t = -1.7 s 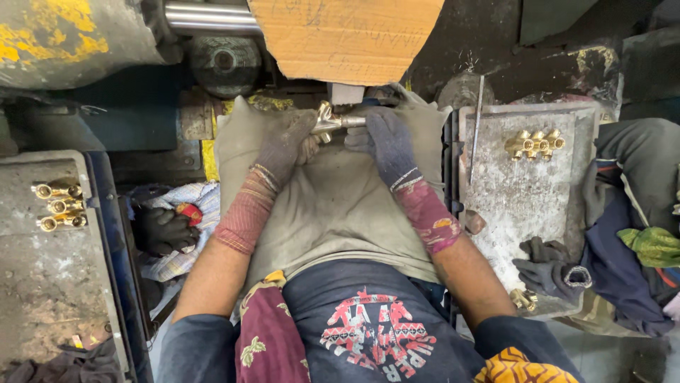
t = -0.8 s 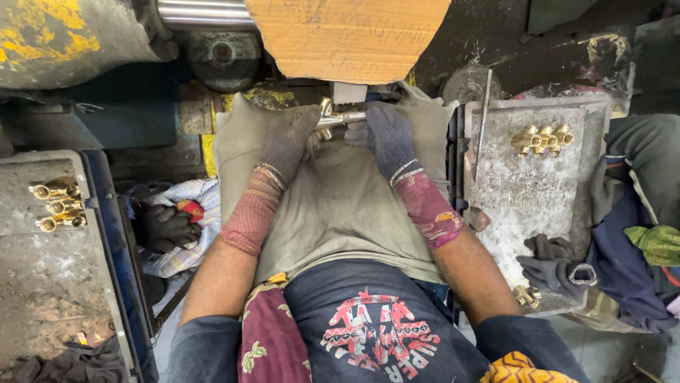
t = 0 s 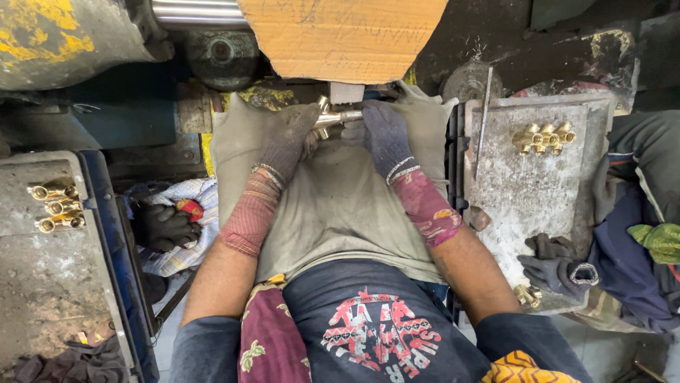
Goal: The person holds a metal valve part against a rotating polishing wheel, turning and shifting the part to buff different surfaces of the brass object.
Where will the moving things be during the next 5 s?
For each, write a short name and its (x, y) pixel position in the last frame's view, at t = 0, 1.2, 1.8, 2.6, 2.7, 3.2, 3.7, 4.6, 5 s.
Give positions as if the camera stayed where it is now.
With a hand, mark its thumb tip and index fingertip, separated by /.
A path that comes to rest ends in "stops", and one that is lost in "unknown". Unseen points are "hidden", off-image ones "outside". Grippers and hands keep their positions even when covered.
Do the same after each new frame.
left hand: (314, 108)/(320, 114) (314, 109)/(319, 113) (310, 132)/(312, 104) (313, 117)/(322, 106) (314, 116)/(322, 108) (315, 112)/(323, 112) (314, 115)/(321, 107) (319, 113)/(318, 122) (323, 114)/(318, 124)
right hand: (369, 110)/(360, 104) (368, 110)/(361, 106) (376, 131)/(370, 116) (376, 120)/(368, 110) (376, 120)/(368, 110) (373, 116)/(365, 108) (372, 116)/(364, 107) (369, 107)/(361, 100) (369, 107)/(358, 105)

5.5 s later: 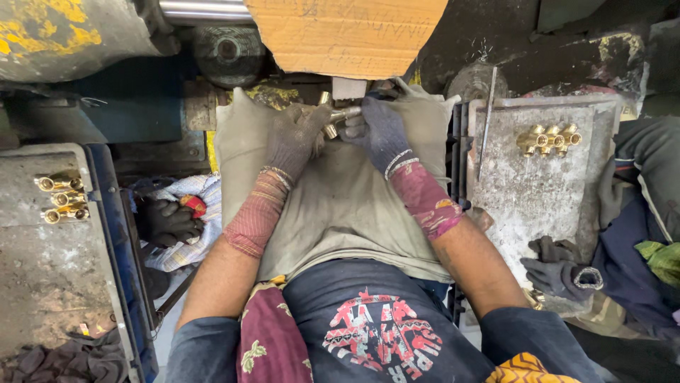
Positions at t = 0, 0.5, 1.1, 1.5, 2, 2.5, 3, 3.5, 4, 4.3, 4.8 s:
brass valve body on steel rod: (337, 116) (337, 114) (342, 167) (383, 169) (421, 165) (412, 166) (341, 129) (341, 115) stops
left hand: (326, 108)/(322, 121) (326, 105)/(320, 123) (308, 138)/(322, 129) (360, 126)/(381, 116) (405, 120)/(429, 110) (383, 133)/(403, 111) (310, 135)/(314, 110) (311, 115)/(317, 101) (312, 109)/(314, 114) (314, 114)/(318, 111) (312, 108)/(314, 116)
right hand: (367, 104)/(358, 106) (365, 102)/(355, 108) (368, 204)/(365, 188) (374, 230)/(395, 206) (399, 227)/(427, 204) (421, 218)/(440, 201) (371, 138)/(371, 123) (370, 118)/(369, 106) (368, 111)/(362, 109) (372, 114)/(366, 107) (368, 108)/(361, 102)

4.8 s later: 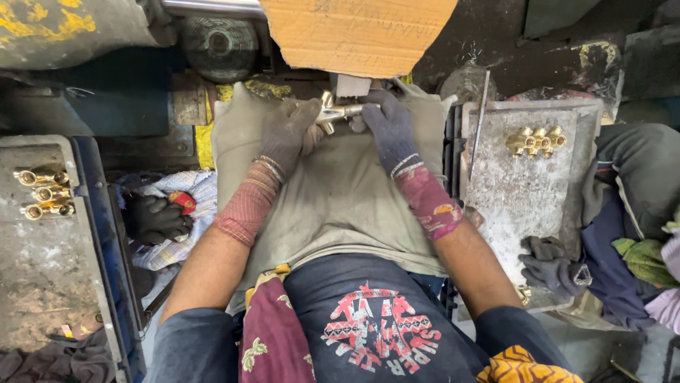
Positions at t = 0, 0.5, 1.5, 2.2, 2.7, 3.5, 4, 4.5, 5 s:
brass valve body on steel rod: (338, 113) (337, 145) (357, 175) (351, 160) (336, 118) (336, 112) (333, 110) (356, 164) (353, 147)
left hand: (314, 104)/(315, 113) (296, 117)/(313, 114) (340, 117)/(352, 121) (314, 134)/(333, 125) (320, 116)/(323, 120) (321, 108)/(321, 107) (317, 105)/(322, 106) (316, 174)/(320, 129) (316, 160)/(321, 119)
right hand: (368, 106)/(362, 100) (371, 174)/(364, 156) (356, 240)/(372, 205) (391, 189)/(388, 165) (369, 112)/(360, 102) (343, 125)/(353, 112) (347, 119)/(353, 108) (395, 188)/(401, 166) (392, 165)/(391, 144)

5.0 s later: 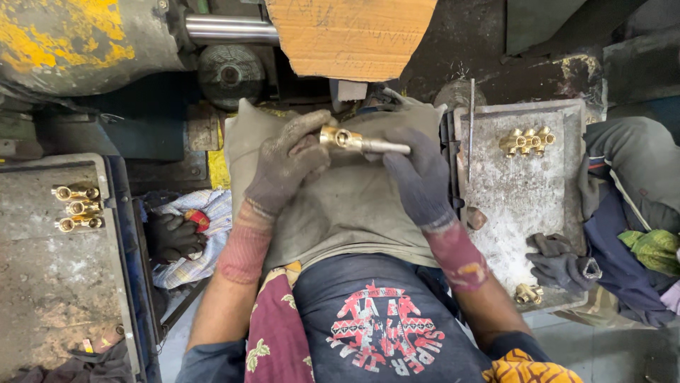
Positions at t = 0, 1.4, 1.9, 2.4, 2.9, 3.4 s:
brass valve body on steel rod: (355, 141) (338, 122) (346, 158) (369, 167) (374, 164) (378, 158)
left hand: (323, 155)/(325, 119) (323, 103)/(323, 128) (314, 125)/(331, 124) (359, 128)/(368, 121) (374, 128)/(380, 114) (386, 114)/(391, 106)
right hand: (391, 156)/(389, 137) (358, 118)/(355, 113) (370, 188)/(355, 179) (378, 222)/(361, 194) (368, 227)/(371, 182) (365, 217)/(383, 171)

